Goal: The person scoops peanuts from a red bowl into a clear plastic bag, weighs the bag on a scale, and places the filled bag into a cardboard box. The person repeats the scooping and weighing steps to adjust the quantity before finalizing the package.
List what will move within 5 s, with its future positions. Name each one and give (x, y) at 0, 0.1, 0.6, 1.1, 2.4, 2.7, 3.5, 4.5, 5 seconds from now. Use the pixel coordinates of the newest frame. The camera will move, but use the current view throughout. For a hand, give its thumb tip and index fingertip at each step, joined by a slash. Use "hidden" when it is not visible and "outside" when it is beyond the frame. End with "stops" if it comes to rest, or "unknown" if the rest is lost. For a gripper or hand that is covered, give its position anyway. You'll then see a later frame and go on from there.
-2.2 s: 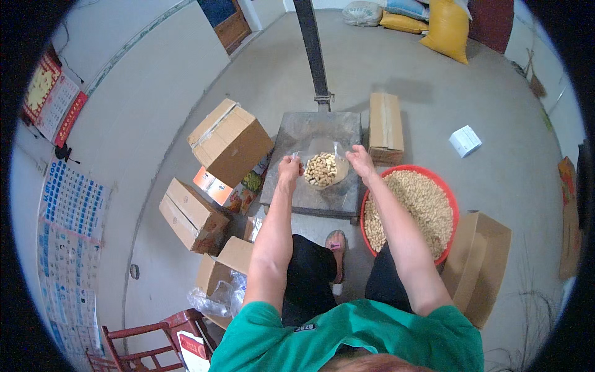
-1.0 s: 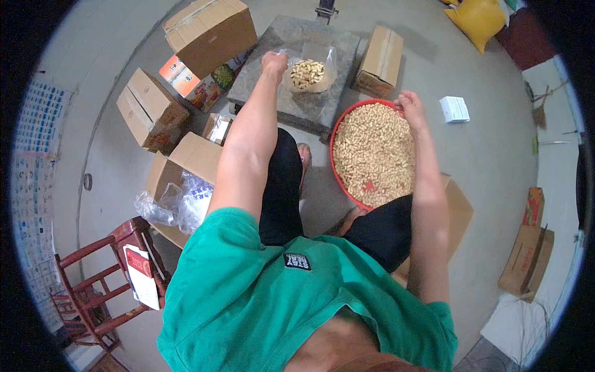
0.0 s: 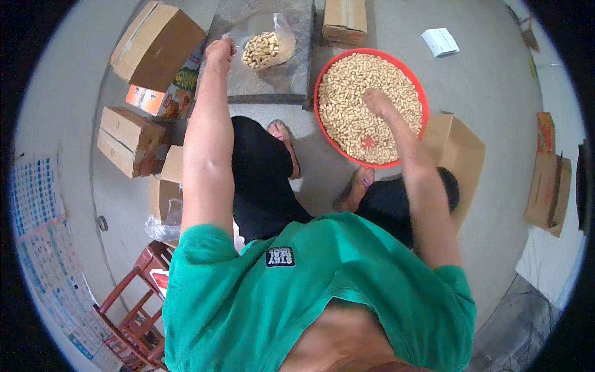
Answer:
handful of peanuts: hidden hidden hidden hidden (381, 81) (361, 43) (269, 41) (319, 72) (327, 60)
left hand: (229, 40)/(229, 45) (230, 40)/(230, 44) (232, 39)/(234, 42) (227, 46)/(229, 48) (242, 37)/(243, 41) (240, 40)/(240, 44) (238, 41)/(239, 45) (248, 41)/(249, 41) (245, 43)/(246, 46)
right hand: (363, 96)/(364, 94) (358, 108)/(361, 102) (336, 104)/(338, 88) (344, 129)/(349, 120) (383, 66)/(377, 64) (351, 29)/(346, 36) (263, 25)/(261, 33) (307, 61)/(301, 65) (325, 47)/(320, 51)

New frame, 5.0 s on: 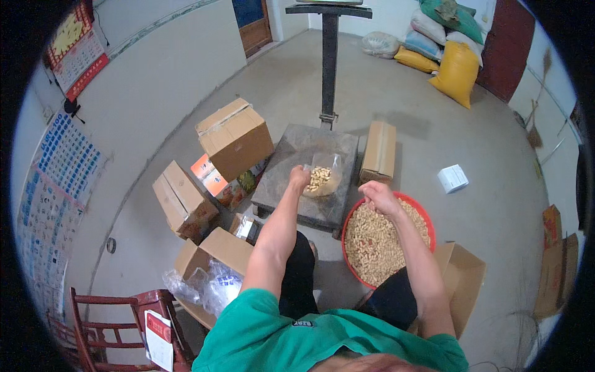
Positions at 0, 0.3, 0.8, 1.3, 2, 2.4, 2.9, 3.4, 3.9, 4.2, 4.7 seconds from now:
handful of peanuts: (369, 201) (377, 201) (372, 204) (369, 203) (350, 197) (339, 175) (367, 214) (394, 202) (390, 201) (371, 203) (329, 178)
right hand: (370, 191)/(366, 193) (372, 191)/(368, 193) (367, 193)/(364, 196) (365, 194)/(362, 196) (342, 188)/(340, 190) (334, 161)/(336, 169) (358, 208)/(356, 208) (390, 192)/(386, 193) (387, 188)/(384, 195) (364, 193)/(361, 193) (329, 171)/(327, 171)

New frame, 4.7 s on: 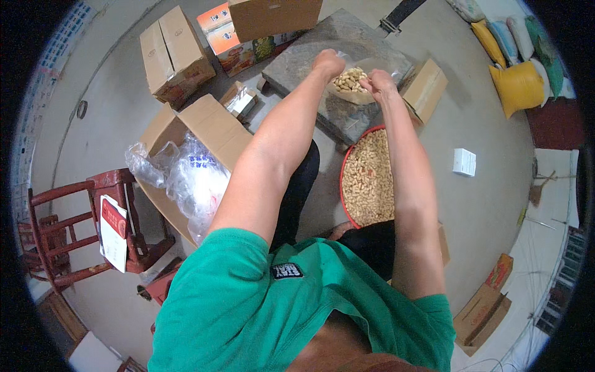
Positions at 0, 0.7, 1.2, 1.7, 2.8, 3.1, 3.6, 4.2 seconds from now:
clear plastic bag of peanuts: (352, 82) (367, 84) (364, 84) (352, 81) (366, 83) (368, 85) (365, 84) (362, 86)
handful of peanuts: hidden hidden hidden hidden hidden (388, 176) (398, 128) (378, 89)
left hand: (342, 63)/(341, 58) (352, 61)/(350, 60) (348, 62)/(346, 63) (335, 62)/(331, 63) (351, 62)/(346, 65) (352, 61)/(347, 62) stops
right hand: (370, 75)/(369, 74) (348, 174)/(349, 179) (359, 196)/(359, 197) (352, 206)/(355, 202) (356, 195)/(356, 196) (396, 168)/(392, 166) (407, 117)/(398, 117) (379, 79)/(376, 80)

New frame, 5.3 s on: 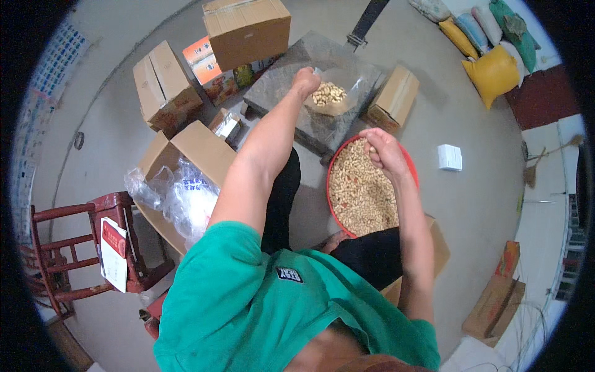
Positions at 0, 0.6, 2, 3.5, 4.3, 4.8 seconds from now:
handful of peanuts: (370, 149) (363, 142) (344, 132) hidden hidden (352, 140)
right hand: (368, 134)/(362, 136) (363, 129)/(358, 135) (345, 122)/(340, 124) (349, 150)/(347, 155) (354, 144)/(350, 154) (348, 129)/(346, 134)

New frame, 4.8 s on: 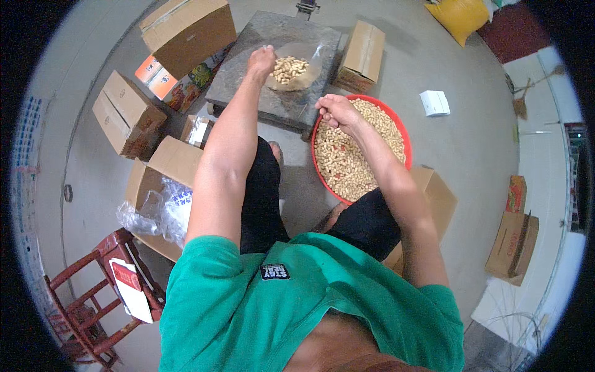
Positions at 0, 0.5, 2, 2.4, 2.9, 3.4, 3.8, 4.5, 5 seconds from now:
clear plastic bag of peanuts: (295, 70) (286, 71) (295, 70) (291, 70) (295, 70) (295, 71) (295, 71) (302, 71) (281, 72)
handful of peanuts: (325, 112) (302, 68) hidden hidden hidden hidden hidden hidden hidden
left hand: (270, 48)/(271, 58) (267, 49)/(269, 55) (276, 56)/(268, 58) (273, 57)/(265, 60) (270, 50)/(261, 56) (275, 24)/(263, 31) (270, 31)/(260, 37) (304, 49)/(302, 48) (262, 69)/(255, 69)
right hand: (318, 101)/(319, 107) (295, 55)/(296, 58) (318, 146)/(315, 140) (317, 146)/(315, 141) (336, 244)/(317, 244) (437, 366)/outside (453, 370)/outside (367, 304)/(339, 286) (360, 133)/(351, 143)

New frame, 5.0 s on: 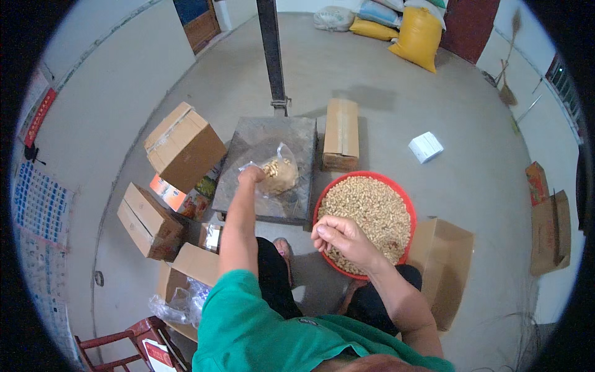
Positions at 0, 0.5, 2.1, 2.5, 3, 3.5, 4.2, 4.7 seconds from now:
a few peanuts: hidden hidden hidden hidden hidden (269, 180) (348, 201) hidden
left hand: (256, 174)/(251, 174) (246, 182)/(246, 183) (280, 186)/(277, 174) (283, 186)/(278, 178) (274, 176)/(274, 178) (275, 180)/(276, 182) (349, 206)/(348, 205) (369, 224)/(368, 219)
right hand: (318, 230)/(315, 239) (337, 235)/(329, 244) (337, 227)/(332, 237) (334, 227)/(330, 236) (331, 224)/(327, 233) (329, 224)/(325, 234) (333, 222)/(328, 232) (338, 219)/(332, 227)

